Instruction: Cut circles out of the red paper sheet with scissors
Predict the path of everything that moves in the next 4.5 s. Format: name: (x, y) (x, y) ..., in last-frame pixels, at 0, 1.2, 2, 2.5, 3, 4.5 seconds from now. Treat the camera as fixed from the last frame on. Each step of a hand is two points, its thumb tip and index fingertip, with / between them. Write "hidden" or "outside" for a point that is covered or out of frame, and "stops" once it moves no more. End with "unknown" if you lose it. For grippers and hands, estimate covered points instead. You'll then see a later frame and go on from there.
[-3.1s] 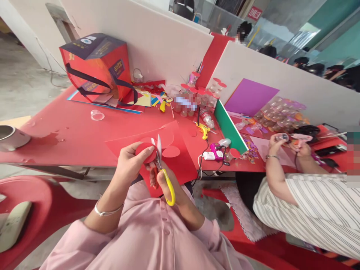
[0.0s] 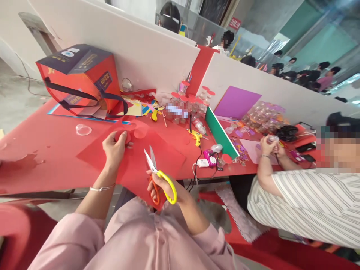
yellow-handled scissors: (157, 177) (155, 204) (153, 204) (153, 205) (154, 206) (157, 207)
red paper sheet: (137, 159) (161, 178) (162, 180) stops
red circle template: (124, 137) (131, 180) (130, 183) (130, 185) (130, 185) (133, 186)
left hand: (127, 133)/(127, 136) (141, 173)/(136, 178) (140, 176)/(138, 180) (139, 177)/(136, 183) (139, 177)/(137, 182) (142, 179)/(140, 183)
right hand: (153, 173)/(146, 174) (152, 208)/(147, 214) (144, 210)/(143, 206) unknown

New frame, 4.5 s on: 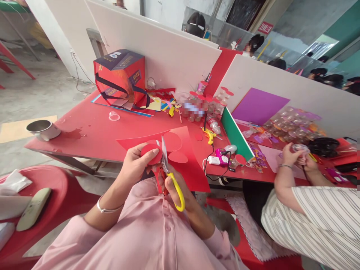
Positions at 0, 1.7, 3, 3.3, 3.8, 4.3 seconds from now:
left hand: (160, 149)/(157, 155) (158, 150)/(153, 158) (157, 152)/(149, 159) (156, 154)/(147, 159) (156, 155)/(152, 157) (154, 155)/(148, 159)

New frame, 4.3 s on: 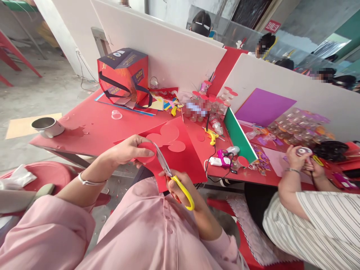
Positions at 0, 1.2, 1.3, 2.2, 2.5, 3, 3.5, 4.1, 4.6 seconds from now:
red circle template: (146, 152) (141, 154) (142, 154) (143, 156) (146, 155) (147, 159) stops
left hand: (155, 155)/(149, 159) (149, 159)/(145, 160) (149, 159)/(144, 160) (151, 160)/(142, 162) (153, 159)/(142, 161) (156, 162)/(142, 166) (155, 163)/(143, 167) (156, 164)/(147, 168) (155, 163)/(142, 165)
right hand: (167, 180)/(158, 178) (163, 184)/(158, 182) (163, 184)/(158, 182) (166, 178)/(161, 172) (161, 179)/(161, 170) (161, 180)/(157, 176) (160, 179)/(158, 178) (163, 179)/(159, 180) (163, 178)/(158, 175)

